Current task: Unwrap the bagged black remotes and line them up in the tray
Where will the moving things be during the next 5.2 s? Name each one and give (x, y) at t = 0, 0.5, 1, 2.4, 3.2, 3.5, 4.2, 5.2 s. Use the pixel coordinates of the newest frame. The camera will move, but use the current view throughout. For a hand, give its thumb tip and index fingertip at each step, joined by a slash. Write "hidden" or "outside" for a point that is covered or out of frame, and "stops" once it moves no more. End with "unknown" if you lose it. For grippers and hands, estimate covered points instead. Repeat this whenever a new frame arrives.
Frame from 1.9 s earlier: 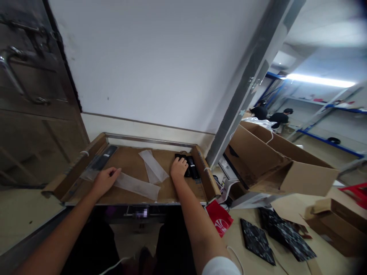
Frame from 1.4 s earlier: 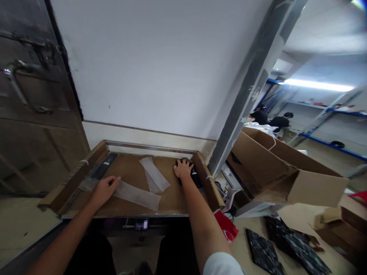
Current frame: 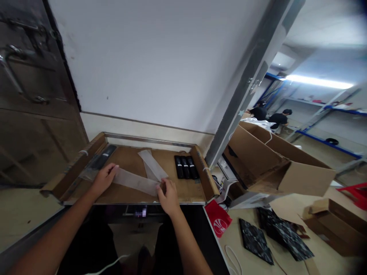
translucent plastic sleeve: (136, 182) (135, 184) (135, 181) (153, 166) (144, 156) (149, 169) (148, 164) (148, 164)
right hand: (158, 188)/(159, 182) (156, 185)/(157, 188) (160, 180)/(158, 183) (164, 177)/(164, 177) (142, 167)/(147, 157) (140, 154)/(147, 148) (136, 160)/(141, 151) (134, 162)/(139, 152)

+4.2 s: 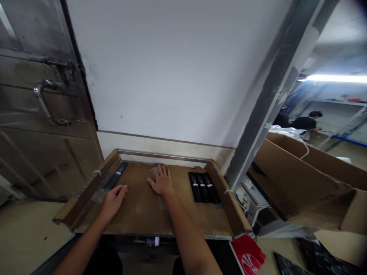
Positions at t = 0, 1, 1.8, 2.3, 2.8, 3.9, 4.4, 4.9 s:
black remote with white label: (116, 176) (116, 176) (116, 176) (127, 172) (135, 225) (163, 269) (158, 266) (191, 198)
translucent plastic sleeve: (112, 180) (112, 180) (112, 180) (124, 185) (132, 232) (162, 255) (158, 247) (140, 230)
left hand: (128, 186)/(127, 193) (128, 186)/(127, 193) (134, 192)/(134, 196) (130, 179)/(125, 173) (145, 226)/(144, 217) (162, 223)/(164, 225) (162, 210)/(155, 232) unknown
right hand: (148, 179)/(153, 168) (146, 181)/(151, 170) (183, 176)/(177, 171) (176, 232)/(176, 223) outside/(155, 242) outside/(158, 268) outside/(154, 273) (187, 210)/(191, 199)

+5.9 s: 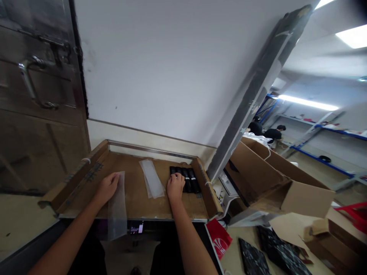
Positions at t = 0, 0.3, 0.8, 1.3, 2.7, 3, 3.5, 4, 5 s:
translucent plastic sleeve: (117, 206) (118, 203) (123, 193) (129, 192) (155, 178) (152, 179) (153, 179) (150, 181) (150, 182)
left hand: (120, 175)/(122, 176) (118, 173)/(120, 173) (110, 170)/(114, 175) (116, 173)/(115, 177) (112, 171)/(113, 174) (113, 171)/(113, 174) (112, 172)/(113, 174) (114, 172)/(114, 174) (117, 171)/(117, 174)
right hand: (173, 178)/(171, 176) (147, 196)/(146, 191) (135, 202)/(133, 204) (143, 198)/(145, 193) (162, 192)/(164, 189) (158, 192)/(161, 188) (163, 194)/(165, 191) (141, 166)/(149, 158) (138, 168)/(145, 161)

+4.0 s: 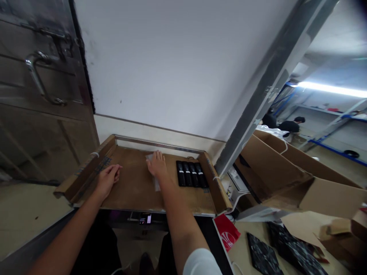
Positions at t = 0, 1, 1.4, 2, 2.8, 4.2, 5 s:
translucent plastic sleeve: (156, 176) (157, 177) (147, 173) (141, 172) (141, 174) (126, 195) (131, 198)
stack of translucent plastic sleeves: (155, 176) (156, 175) (147, 172) (140, 173) stops
left hand: (121, 166)/(121, 168) (124, 165)/(124, 168) (123, 165)/(124, 168) (133, 174)/(132, 172) (137, 191)/(138, 186) (141, 214)/(141, 207) (155, 218)/(161, 207)
right hand: (147, 161)/(155, 153) (145, 163)/(151, 155) (127, 161)/(133, 154) (162, 177)/(160, 181) (162, 178)/(159, 181) (146, 207)/(141, 201) (160, 213)/(160, 191)

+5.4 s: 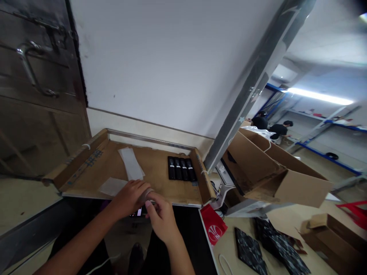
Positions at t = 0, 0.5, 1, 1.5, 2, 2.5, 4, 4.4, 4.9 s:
black remote with white label: (171, 168) (171, 166) (165, 169) (156, 180) (150, 207) (145, 214) (134, 203) (132, 203) (123, 209)
translucent plastic sleeve: (119, 189) (108, 201) (123, 213) (116, 205) (83, 211) (97, 205) (126, 189) (126, 191) (116, 193)
left hand: (146, 198)/(150, 193) (143, 198)/(145, 196) (135, 213)/(136, 208) (127, 202)/(127, 195) (123, 205)/(132, 194) (134, 217)/(143, 206) (131, 212)/(140, 210) (125, 223)/(129, 217) (116, 219)/(118, 216)
right hand: (148, 202)/(144, 198) (167, 177)/(169, 173) (160, 172)/(168, 172) (157, 187)/(160, 188) (155, 214)/(157, 213) (150, 222)/(148, 213) (133, 218)/(140, 201) (136, 211)/(135, 206) (121, 233)/(124, 209)

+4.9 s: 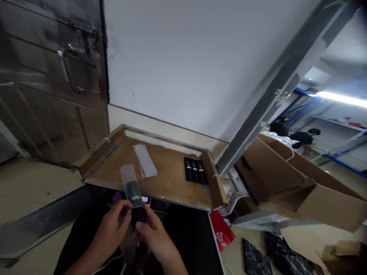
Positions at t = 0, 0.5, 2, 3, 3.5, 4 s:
black remote with white label: (135, 202) (129, 187) (121, 151) stops
translucent plastic sleeve: (131, 186) (128, 187) (118, 153) stops
left hand: (130, 211)/(131, 208) (130, 210)/(131, 208) (95, 191)/(96, 187) (113, 176)/(113, 177) (124, 160)/(125, 159) (130, 163)/(129, 166)
right hand: (135, 224)/(137, 202) (133, 206)/(142, 201) (189, 227)/(189, 223) (185, 190)/(182, 191) stops

